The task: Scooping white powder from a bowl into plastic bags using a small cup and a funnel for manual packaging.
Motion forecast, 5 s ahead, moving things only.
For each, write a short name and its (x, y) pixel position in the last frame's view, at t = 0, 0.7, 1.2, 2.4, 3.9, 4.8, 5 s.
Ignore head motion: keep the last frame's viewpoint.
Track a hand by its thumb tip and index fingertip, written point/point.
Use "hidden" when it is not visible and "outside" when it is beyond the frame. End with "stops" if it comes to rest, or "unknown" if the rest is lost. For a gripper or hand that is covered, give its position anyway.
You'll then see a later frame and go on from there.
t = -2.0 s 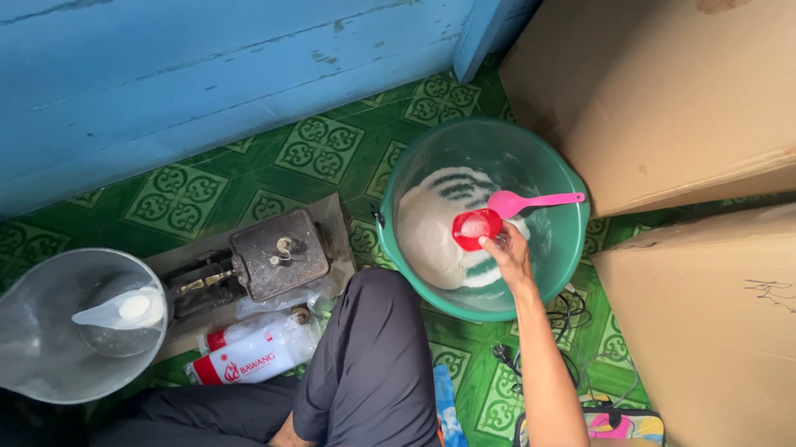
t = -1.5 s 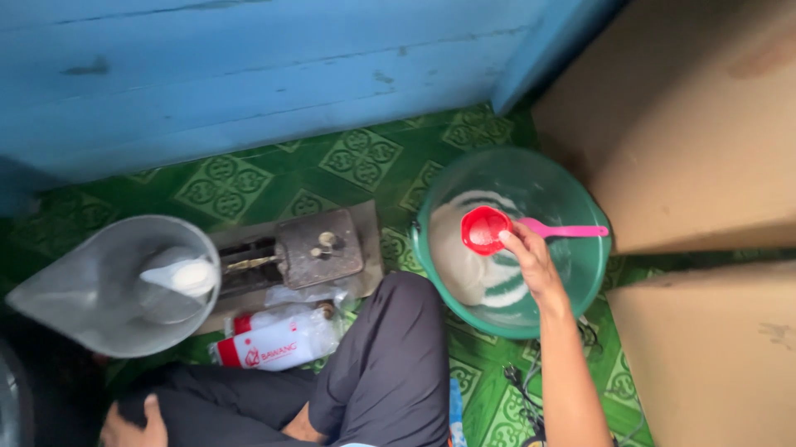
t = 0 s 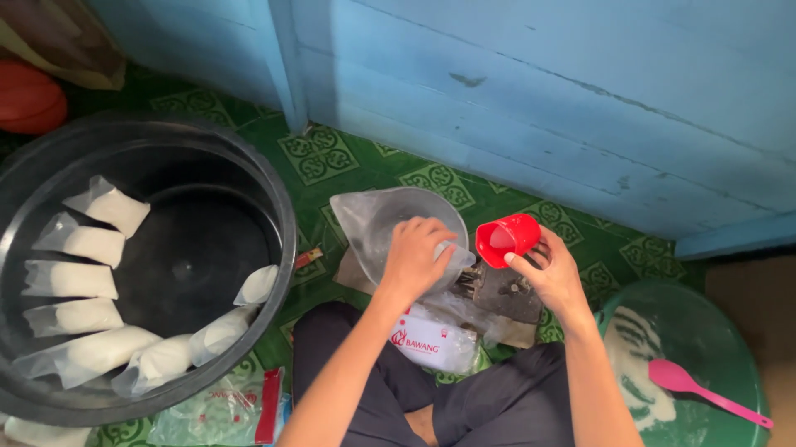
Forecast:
small red plastic cup: (507, 240) (492, 239) (484, 237) (479, 236) (466, 232) stops
clear plastic bag of white powder: (453, 260) (438, 256) stops
left hand: (452, 249)/(453, 242) (451, 234)/(445, 236) (445, 230)/(446, 235) (425, 256)/(431, 233) (401, 240)/(412, 237) stops
right hand: (496, 258)/(528, 227) (475, 264)/(514, 226) (464, 265)/(507, 224) (461, 268)/(502, 223) (450, 264)/(488, 216) (457, 266)/(496, 218) (456, 266)/(495, 218)

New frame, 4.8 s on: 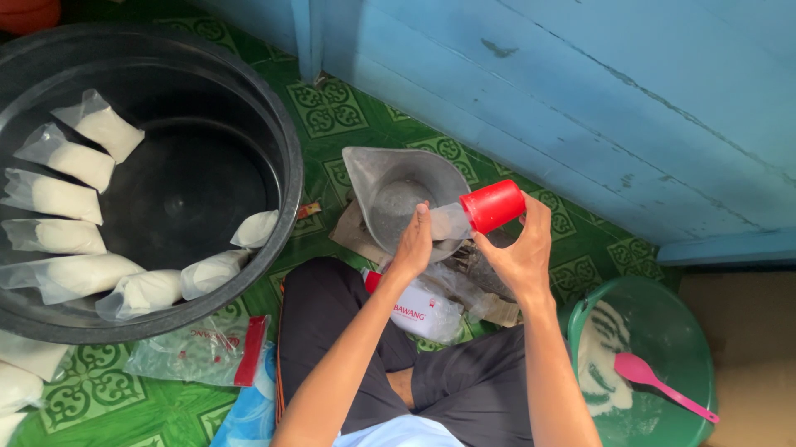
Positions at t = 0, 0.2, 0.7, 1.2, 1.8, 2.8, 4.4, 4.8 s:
small red plastic cup: (493, 206) (490, 205) (488, 205) (501, 210) (590, 281) (602, 361) (648, 373) (670, 360)
left hand: (420, 201)/(426, 204) (420, 201)/(426, 204) (421, 201)/(426, 203) (426, 204)/(428, 204) (415, 331)/(422, 318) unknown
right hand: (470, 236)/(518, 193) (470, 236)/(516, 192) (470, 235)/(514, 191) (481, 233)/(526, 205) (604, 293)/(602, 276) (597, 359)/(613, 372) (658, 377)/(660, 380) (683, 367)/(684, 362)

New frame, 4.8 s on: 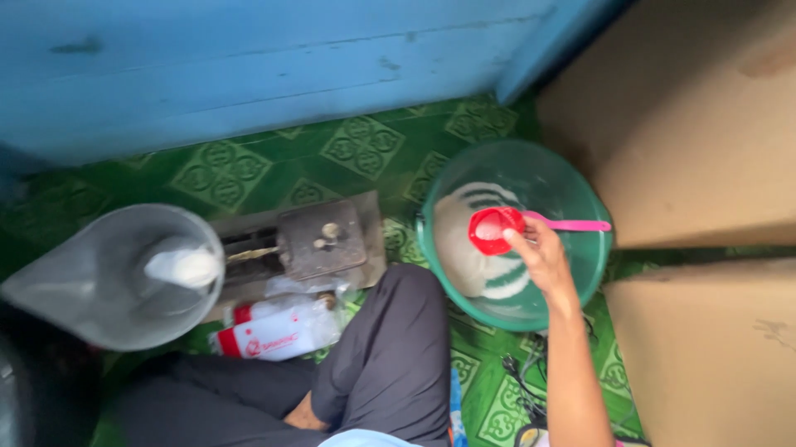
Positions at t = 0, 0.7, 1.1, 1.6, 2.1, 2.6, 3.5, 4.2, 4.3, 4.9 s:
small red plastic cup: (496, 230) (259, 228) (181, 235) (144, 246) (134, 250) (137, 252) (140, 256) (124, 258) (123, 258) (132, 258)
right hand: (503, 232)/(514, 219) (255, 236)/(281, 197) (177, 261)/(195, 203) (147, 282)/(155, 213) (143, 286)/(140, 220) (148, 286)/(139, 222) (152, 288)/(137, 225) (142, 290)/(121, 227) (141, 290)/(120, 228) (147, 290)/(129, 226)

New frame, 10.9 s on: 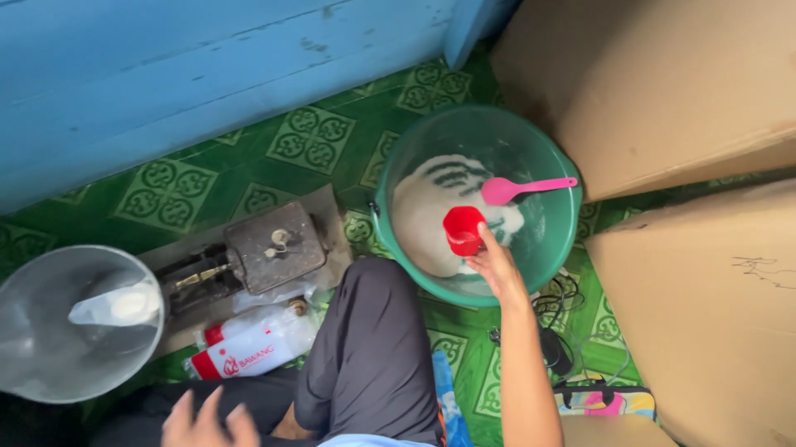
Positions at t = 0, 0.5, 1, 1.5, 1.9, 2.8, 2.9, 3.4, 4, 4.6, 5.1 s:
small red plastic cup: (465, 230) (470, 243) (470, 246) (471, 245) (470, 245) (473, 252) (472, 252) (474, 254) stops
right hand: (477, 219)/(469, 240) (501, 240)/(455, 263) (499, 243)/(444, 261) (499, 244)/(446, 252) (499, 246)/(446, 252) (496, 255)/(457, 262) (497, 253)/(456, 258) (498, 257)/(459, 261) (504, 253)/(458, 256) stops

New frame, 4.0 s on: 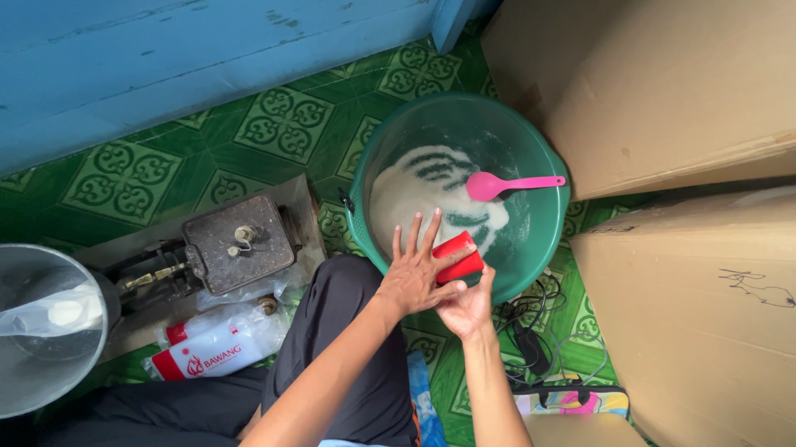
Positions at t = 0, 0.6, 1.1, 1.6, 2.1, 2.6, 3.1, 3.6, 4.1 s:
small red plastic cup: (458, 256) (459, 258) (459, 258) (460, 258) (460, 259) (474, 252) (469, 255) stops
right hand: (487, 257)/(439, 256) (489, 260)/(445, 256) (489, 261)/(440, 260) (485, 268)/(443, 263) (491, 267)/(443, 264) (505, 262)/(453, 261) (503, 262)/(453, 265) (502, 265)/(454, 267) (498, 267)/(449, 270)

